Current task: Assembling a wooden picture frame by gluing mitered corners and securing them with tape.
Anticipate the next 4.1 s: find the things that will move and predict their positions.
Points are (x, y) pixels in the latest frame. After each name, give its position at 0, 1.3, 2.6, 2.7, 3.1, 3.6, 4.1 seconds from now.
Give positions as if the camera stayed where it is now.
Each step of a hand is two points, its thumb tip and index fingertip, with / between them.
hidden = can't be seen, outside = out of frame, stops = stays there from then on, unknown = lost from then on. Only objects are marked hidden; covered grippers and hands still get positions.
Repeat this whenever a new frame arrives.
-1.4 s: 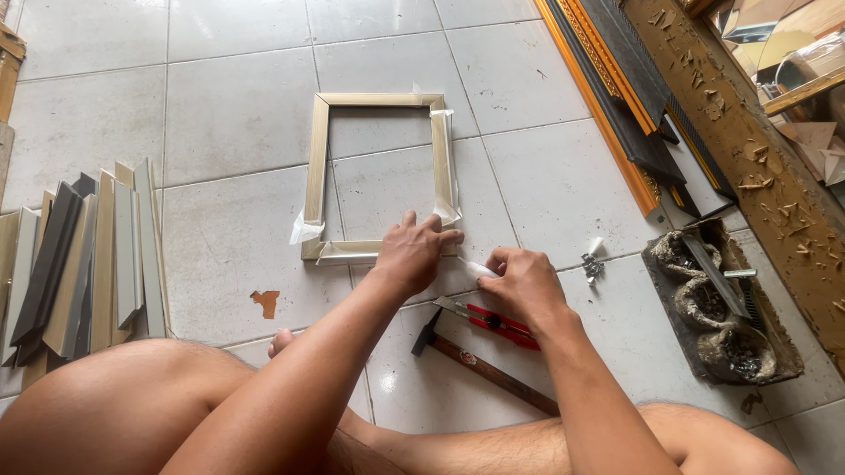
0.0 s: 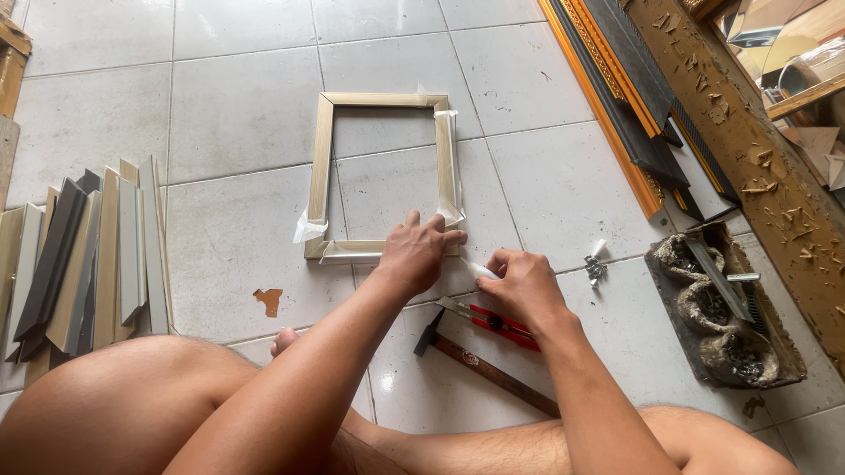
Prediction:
light wooden picture frame: (384, 177) (384, 177) (384, 176) (385, 176) (384, 177) (369, 195) (315, 225)
small white glue bottle: (482, 272) (483, 271) (547, 239) stops
left hand: (436, 249)/(461, 240) (435, 248)/(461, 241) (431, 250)/(459, 241) (431, 251)/(460, 242) (431, 255)/(461, 245) (428, 260)/(457, 245) (433, 250)/(437, 224)
right hand: (482, 281)/(488, 277) (479, 281)/(488, 277) (544, 249)/(568, 236) (491, 252)/(507, 235) (470, 255)/(471, 250) (490, 255)/(496, 279) (502, 328)/(499, 300)

